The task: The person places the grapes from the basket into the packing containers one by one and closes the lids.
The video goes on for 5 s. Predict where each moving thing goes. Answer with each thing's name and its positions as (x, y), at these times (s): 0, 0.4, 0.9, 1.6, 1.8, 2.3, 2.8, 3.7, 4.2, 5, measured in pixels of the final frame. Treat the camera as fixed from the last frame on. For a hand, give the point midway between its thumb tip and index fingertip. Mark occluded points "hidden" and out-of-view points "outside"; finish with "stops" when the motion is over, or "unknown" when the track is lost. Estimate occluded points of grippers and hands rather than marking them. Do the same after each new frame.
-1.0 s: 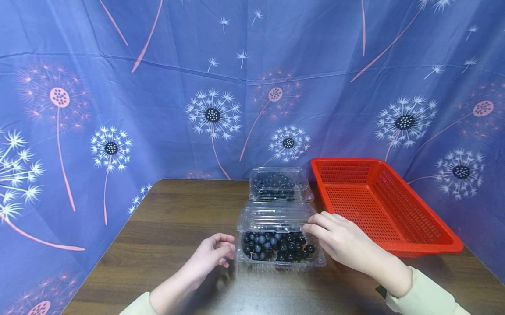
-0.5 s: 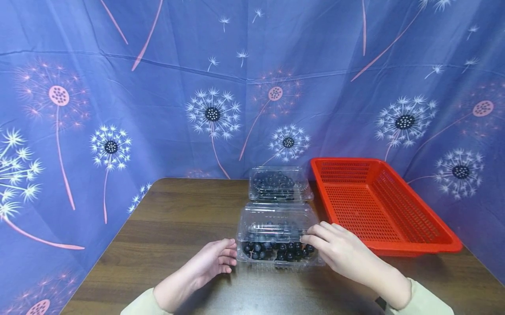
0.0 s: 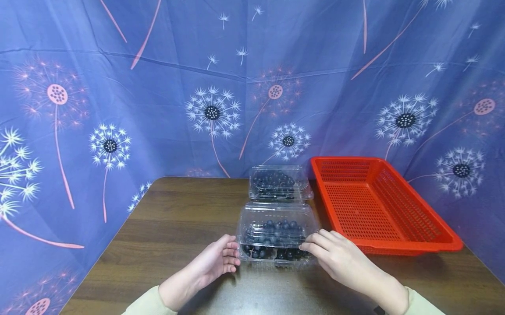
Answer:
left hand: (242, 245) (246, 250) (246, 256) stops
right hand: (314, 251) (314, 259) (315, 264) (325, 258) (329, 258) (336, 262) (329, 259) (324, 255) (324, 256) (322, 252)

